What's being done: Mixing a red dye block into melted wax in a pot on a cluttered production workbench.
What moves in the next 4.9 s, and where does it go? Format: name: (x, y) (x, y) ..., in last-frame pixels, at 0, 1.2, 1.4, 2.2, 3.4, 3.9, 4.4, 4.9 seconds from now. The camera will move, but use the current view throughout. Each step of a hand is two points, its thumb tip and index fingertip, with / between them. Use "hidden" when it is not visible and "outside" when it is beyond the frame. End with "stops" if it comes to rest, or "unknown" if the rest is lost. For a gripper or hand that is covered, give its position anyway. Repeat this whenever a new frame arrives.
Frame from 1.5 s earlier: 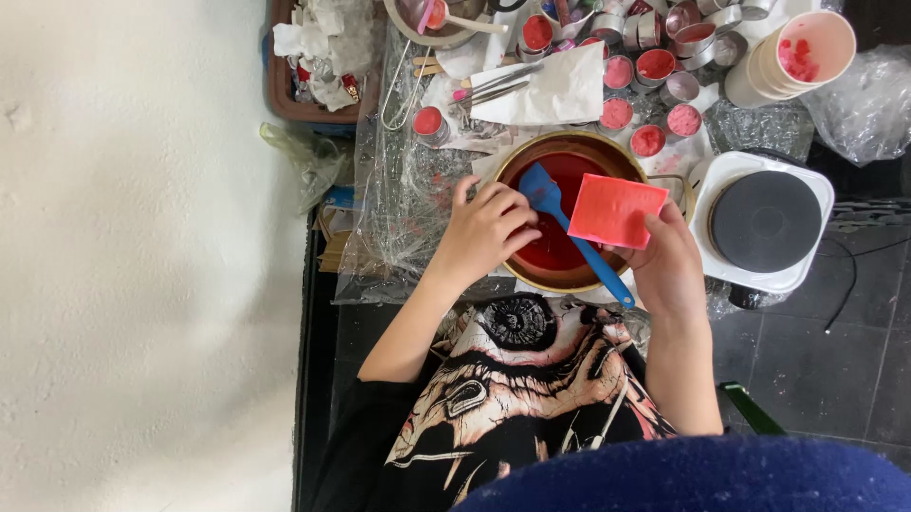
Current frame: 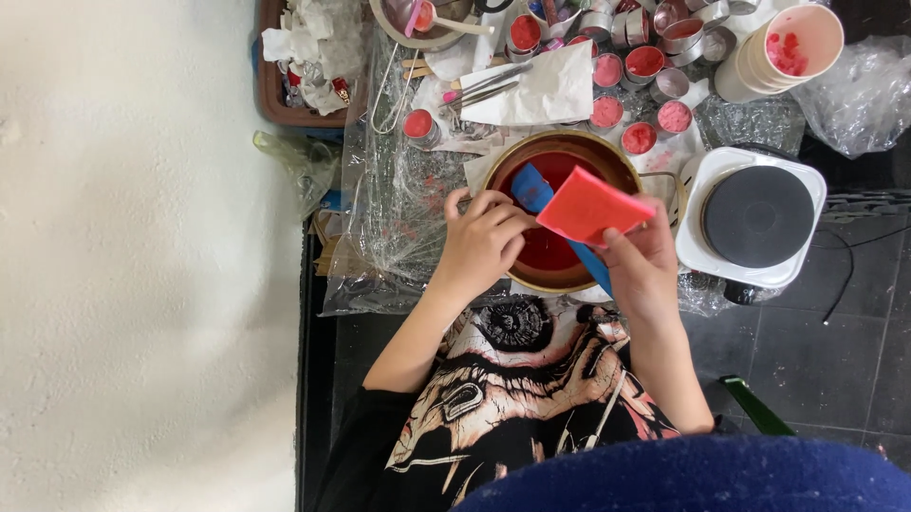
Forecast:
pink rectangular silicone mold with red wax coating: (594, 210) (557, 231) (556, 238) (558, 228) (545, 229) (550, 225) stops
left hand: (519, 233)/(531, 227) (534, 225)/(543, 207) (536, 227)/(553, 208) (530, 225)/(546, 204) (522, 223)/(536, 204) (517, 220)/(535, 196) (528, 235)/(528, 186) (521, 230)/(516, 179)
right hand: (611, 232)/(624, 204) (591, 225)/(587, 218) (591, 222)/(589, 213) (552, 232)/(549, 218) (539, 229)/(545, 218) (544, 235)/(559, 224) (541, 220)/(555, 213) (563, 214)/(576, 209)

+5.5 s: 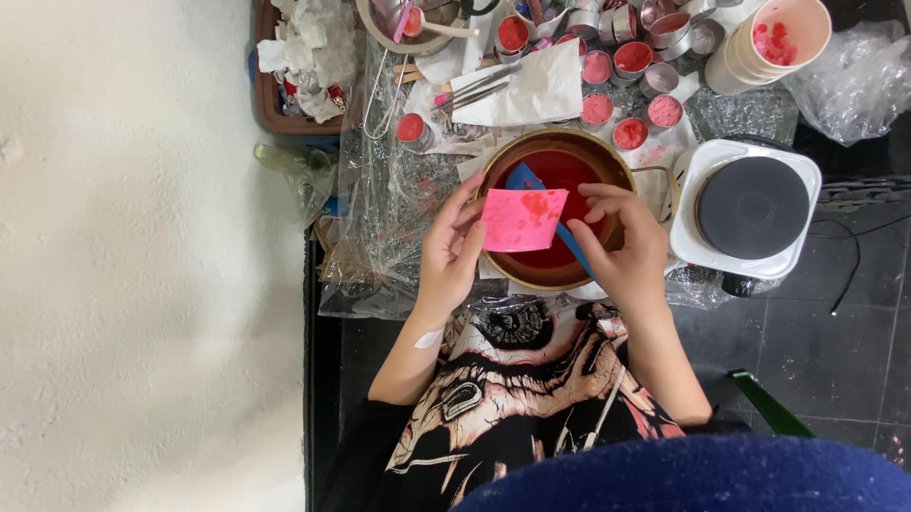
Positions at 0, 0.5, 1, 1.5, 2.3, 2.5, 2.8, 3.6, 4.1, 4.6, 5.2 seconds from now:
pink rectangular silicone mold with red wax coating: (522, 219) (533, 230) (523, 239) (528, 239) (529, 235) (533, 236) (532, 238) (532, 242) (531, 231) (532, 224) (529, 221)
left hand: (485, 223)/(478, 175) (506, 234)/(513, 201) (525, 239)/(532, 213) (536, 242)/(541, 214) (537, 240)/(541, 215) (539, 240)/(544, 214) (530, 236)/(533, 211) (533, 241)/(539, 215) (527, 227)/(524, 203) (533, 235)/(533, 211) (521, 232)/(529, 210)
right hand: (574, 221)/(595, 211) (572, 223)/(585, 201) (564, 231)/(564, 217) (556, 229)/(566, 220) (559, 227)/(573, 210) (563, 224)/(574, 209) (576, 220)/(580, 209) (561, 223)/(565, 216) (567, 226)/(563, 212) (548, 223)/(553, 210) (545, 229)/(548, 223)

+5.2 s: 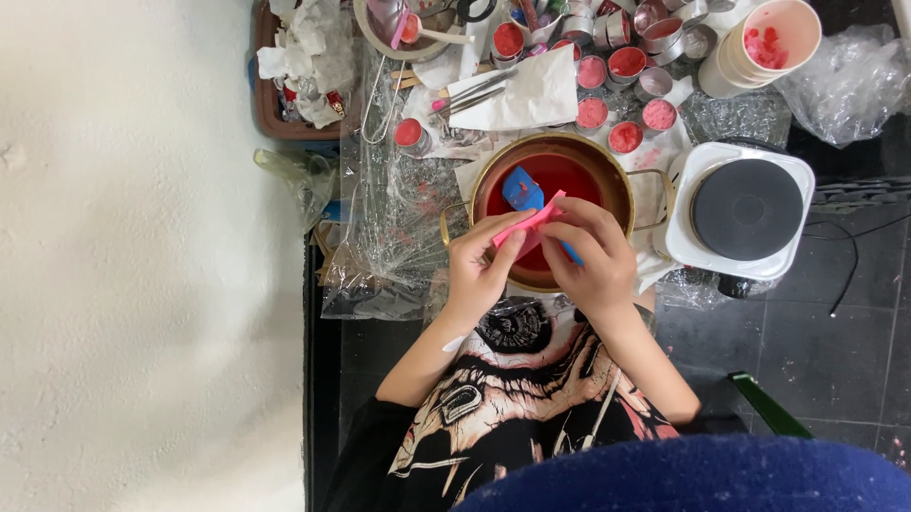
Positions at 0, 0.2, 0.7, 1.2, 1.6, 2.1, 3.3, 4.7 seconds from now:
pink rectangular silicone mold with red wax coating: (530, 222) (520, 225) (504, 221) (517, 228) (521, 228) (521, 200) (529, 223) (529, 222)
left hand: (522, 232)/(530, 211) (512, 226)/(521, 209) (486, 216)/(497, 201) (498, 219)/(513, 207) (504, 219)/(519, 207) (487, 207)/(494, 181) (540, 266)/(517, 184) (542, 258)/(521, 180)
right hand: (546, 230)/(549, 224) (542, 235)/(547, 228) (571, 227)/(573, 216) (545, 226)/(554, 209) (549, 224)/(561, 216) (551, 238)/(550, 229) (545, 256)/(547, 247) (553, 250)/(554, 240)

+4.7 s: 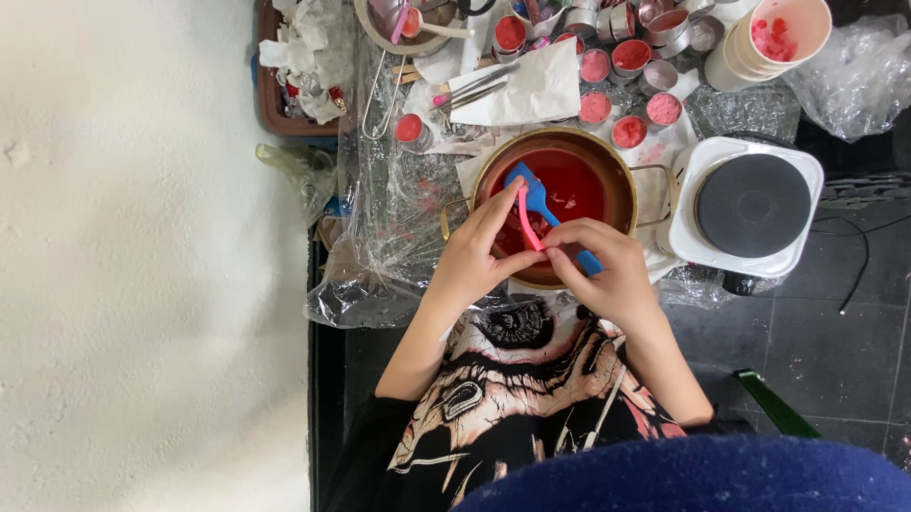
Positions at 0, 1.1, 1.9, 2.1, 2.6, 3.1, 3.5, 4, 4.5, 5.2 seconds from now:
pink rectangular silicone mold with red wax coating: (528, 222) (532, 228) (537, 234) (537, 235) (531, 233) (531, 245) (532, 245) (530, 250) (531, 253) (523, 246)
left hand: (542, 259)/(519, 180) (542, 260)/(525, 185) (546, 268)/(532, 192) (548, 268)/(532, 191) (543, 273)/(524, 186) (533, 290)/(533, 200) (535, 287)/(537, 202) (527, 282)/(532, 200) (534, 286)/(539, 209) (505, 272)/(515, 194)
right hand: (553, 250)/(553, 240) (554, 250)/(559, 246) (559, 254)/(560, 245) (558, 253)/(560, 246) (581, 220)/(575, 208) (541, 262)/(535, 247) (537, 261)/(532, 249) (541, 252)/(546, 241) (533, 262)/(541, 250) (550, 238)/(558, 214)

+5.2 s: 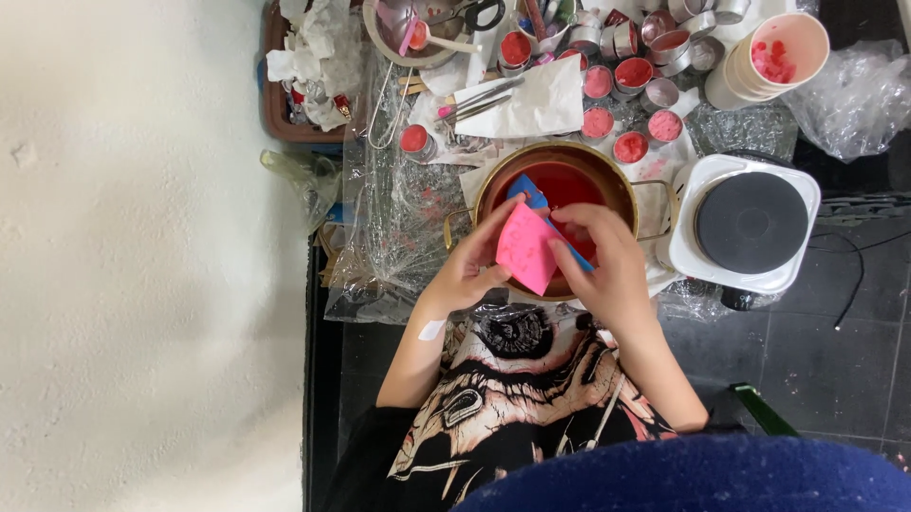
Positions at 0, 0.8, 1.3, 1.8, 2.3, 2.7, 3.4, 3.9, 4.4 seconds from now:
pink rectangular silicone mold with red wax coating: (527, 249) (540, 231) (538, 243) (527, 228) (535, 232) (527, 231) (540, 228) (537, 235) (553, 222)
left hand: (509, 274)/(519, 197) (527, 251)/(529, 222) (521, 248)/(524, 207) (517, 245)/(509, 197) (527, 252)/(514, 198) (523, 249)/(512, 209) (526, 246)/(528, 229) (522, 247)/(527, 232) (534, 246)/(543, 225)
right hand: (554, 241)/(562, 218) (553, 249)/(560, 232) (549, 264)/(564, 249) (566, 246)/(564, 227) (542, 254)/(552, 235) (545, 246)/(553, 227) (544, 238)/(555, 232) (540, 248)/(554, 237) (547, 235)/(569, 225)

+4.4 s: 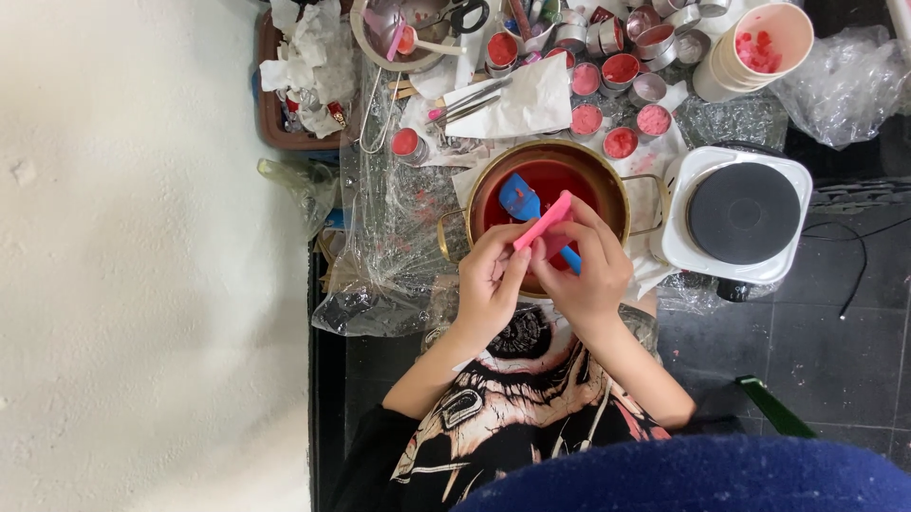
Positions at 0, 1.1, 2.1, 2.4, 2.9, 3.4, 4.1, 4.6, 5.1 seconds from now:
pink rectangular silicone mold with red wax coating: (544, 222) (533, 216) (509, 241) (509, 257) (521, 259) (505, 251) (507, 254) (523, 229) (515, 248)
left hand: (525, 247)/(534, 226) (514, 241)/(522, 220) (505, 248)/(503, 221) (498, 248)/(507, 227) (502, 249)/(511, 229) (476, 237)/(494, 223) (486, 241)/(505, 227) (507, 248)/(516, 222) (493, 242)/(509, 220)
right hand: (538, 235)/(559, 224) (533, 233)/(544, 226) (543, 238)/(533, 214) (531, 232)/(532, 219) (519, 240)/(520, 234) (527, 256)/(536, 250) (533, 239)/(532, 220) (518, 246)/(526, 233) (517, 253)/(538, 249)

